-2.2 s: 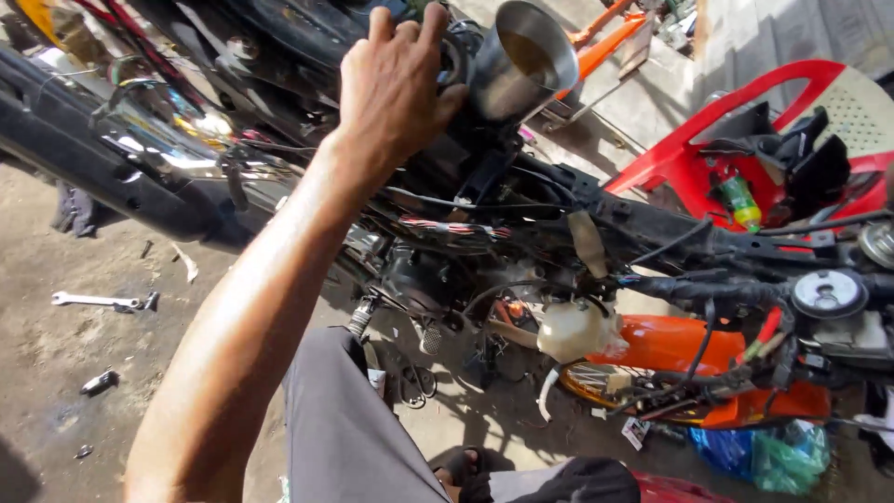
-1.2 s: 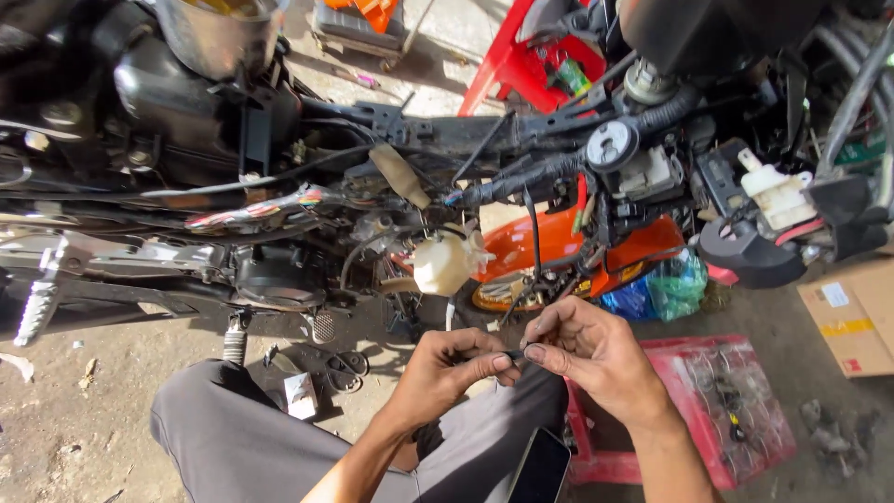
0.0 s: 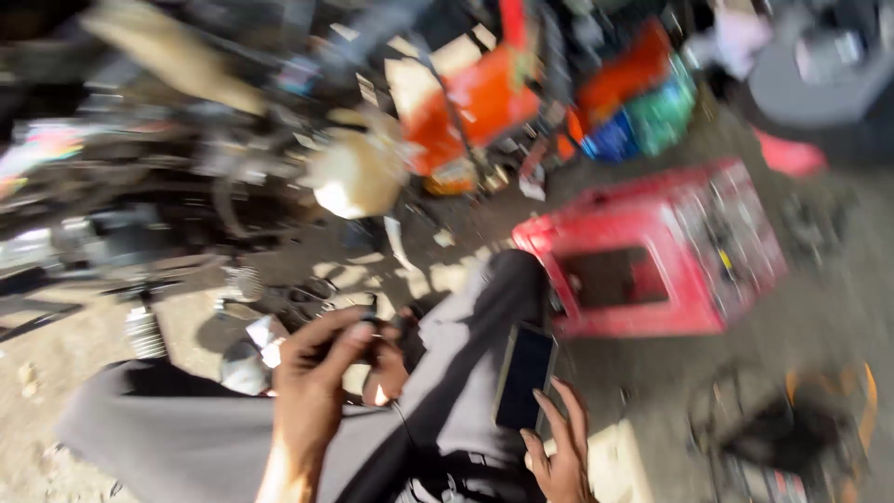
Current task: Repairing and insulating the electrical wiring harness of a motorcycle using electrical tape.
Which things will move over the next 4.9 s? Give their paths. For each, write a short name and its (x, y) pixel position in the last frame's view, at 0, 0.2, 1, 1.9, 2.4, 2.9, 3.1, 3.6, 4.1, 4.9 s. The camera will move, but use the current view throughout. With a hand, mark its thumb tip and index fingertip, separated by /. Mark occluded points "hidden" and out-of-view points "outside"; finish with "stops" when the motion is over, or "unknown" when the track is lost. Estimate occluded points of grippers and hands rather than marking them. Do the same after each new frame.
strip of black electrical tape: (372, 321) (354, 265) (366, 110) (342, 99) (350, 127) (336, 155) (335, 157) (299, 76) (319, 23) outside
left hand: (365, 328)/(371, 321) (353, 256)/(366, 246) (396, 95)/(399, 97) (371, 100)/(388, 116) (373, 152)/(390, 146) (351, 202)/(376, 190) (353, 205)/(376, 206) (256, 56)/(287, 99) outside outside
right hand: (525, 424)/(537, 392) (499, 328)/(526, 298) (368, 129)/(337, 70) (333, 67)/(330, 17) (329, 50)/(335, 4) (327, 74)/(327, 48) (347, 80)/(314, 60) (350, 92)/(319, 38) (335, 93)/(315, 65) (362, 96)/(335, 65)

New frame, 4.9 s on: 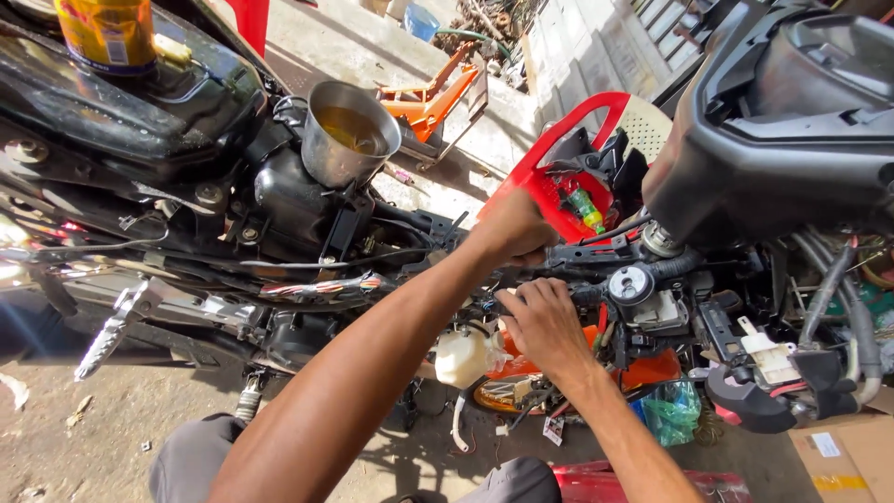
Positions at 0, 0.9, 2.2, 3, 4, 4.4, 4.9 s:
strip of black electrical tape: (517, 265) (485, 335) (496, 327) (501, 353) (494, 286) (493, 283) (486, 292)
left hand: (546, 242)/(543, 248) (511, 344)/(509, 322) (502, 331)/(507, 330) (509, 397)/(509, 407) (502, 250)/(501, 264) (504, 247)/(498, 267) (508, 236)/(494, 258)
right hand: (506, 318)/(500, 299) (516, 335)/(506, 302) (531, 327)/(521, 300) (513, 323)/(517, 304) (505, 325)/(503, 299) (498, 328)/(492, 301) (496, 324)/(493, 301)

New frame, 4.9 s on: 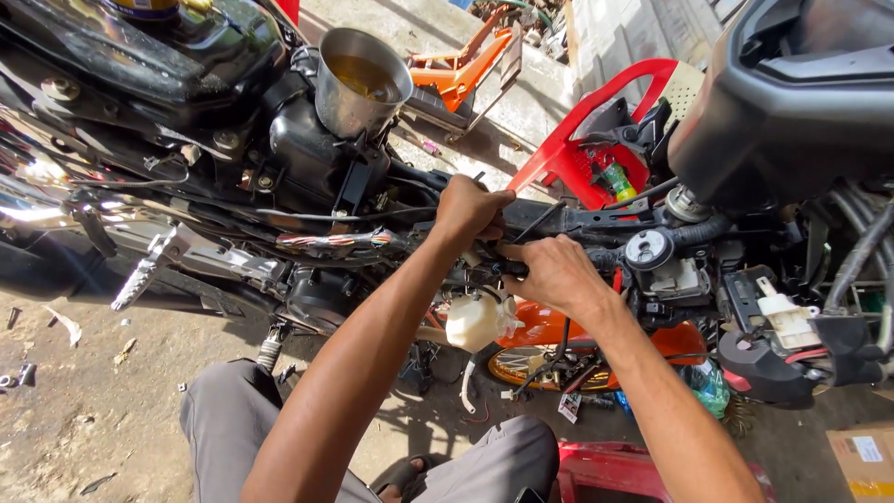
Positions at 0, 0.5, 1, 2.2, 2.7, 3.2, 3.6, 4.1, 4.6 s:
strip of black electrical tape: (492, 249) (472, 284) (484, 285) (486, 284) (480, 288) (485, 305) (516, 272) (498, 257) (496, 267)
left hand: (516, 193)/(502, 215) (457, 300)/(453, 282) (471, 283)/(465, 286) (479, 281)/(477, 290) (481, 291)/(481, 299) (484, 335)/(481, 327) (518, 267)/(513, 275) (510, 237)/(496, 233) (511, 233)/(499, 269)

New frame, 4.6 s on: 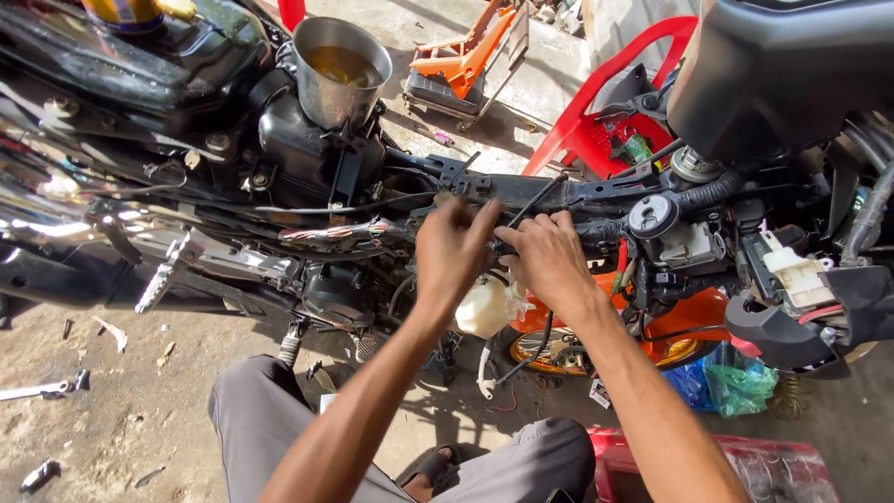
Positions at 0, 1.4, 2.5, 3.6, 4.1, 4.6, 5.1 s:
left hand: (503, 210)/(494, 248) (499, 267)/(504, 278) (470, 240)/(478, 230) (488, 240)/(492, 239) (482, 247)/(494, 242) (474, 250)/(485, 237) (471, 259)/(490, 237)
right hand: (507, 265)/(498, 240) (513, 261)/(514, 243) (508, 246)/(501, 240) unknown

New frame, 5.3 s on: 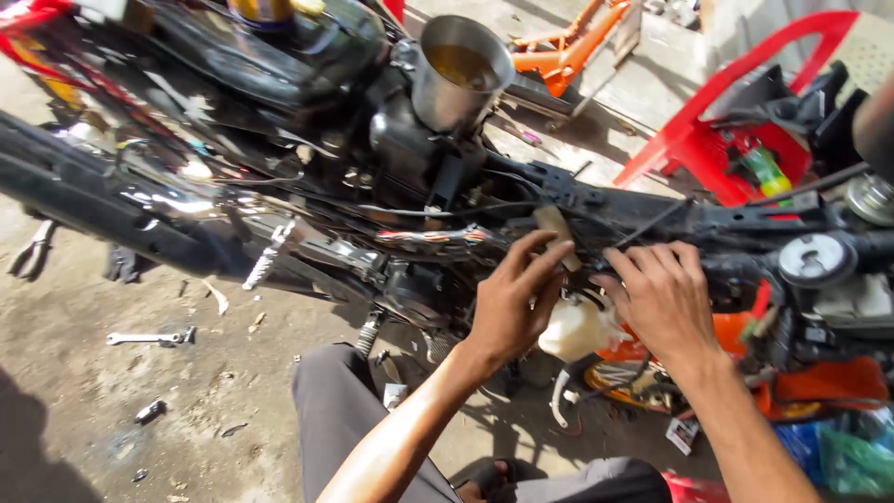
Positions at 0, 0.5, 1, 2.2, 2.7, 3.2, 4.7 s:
black electrical tape roll: (387, 87) (389, 96) (508, 368) hidden hidden (389, 103) (389, 103)
left hand: (553, 272)/(566, 241) (390, 88)/(377, 60) (506, 406)/(505, 372) (419, 441)/(414, 427) (378, 284)/(358, 286) (416, 113)/(381, 53) (580, 286)/(583, 286)
right hand: (604, 281)/(609, 254) (597, 281)/(606, 259) (520, 396)/(530, 354) unknown

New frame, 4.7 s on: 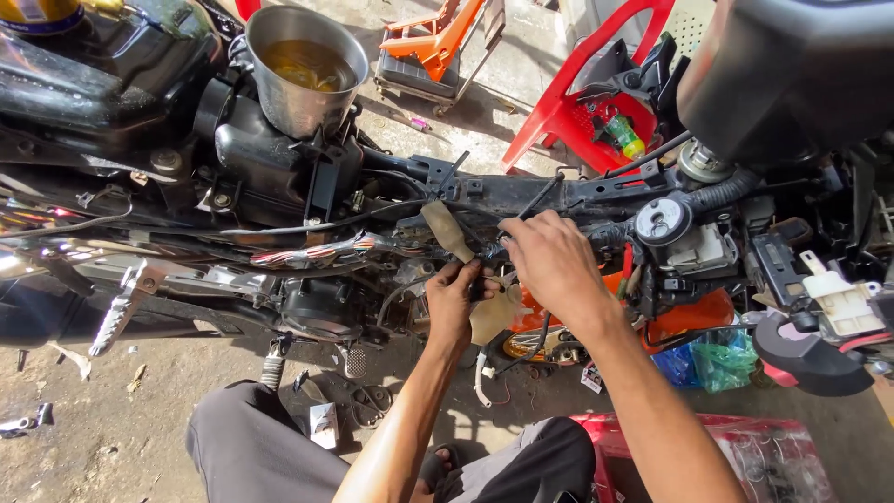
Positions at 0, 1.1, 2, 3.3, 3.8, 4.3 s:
strip of black electrical tape: (489, 268) (483, 256) (477, 283) (492, 234) (498, 219) (477, 268)
left hand: (478, 266)/(481, 265) (482, 256)/(486, 263) (479, 302)/(487, 301) (500, 204)/(496, 221) (511, 158)/(514, 195) (477, 280)/(473, 261)
right hand: (507, 247)/(502, 230) (502, 234)/(493, 225) (497, 246)/(491, 242) (491, 265)/(491, 247) (487, 262)/(493, 247) (493, 271)/(486, 242)

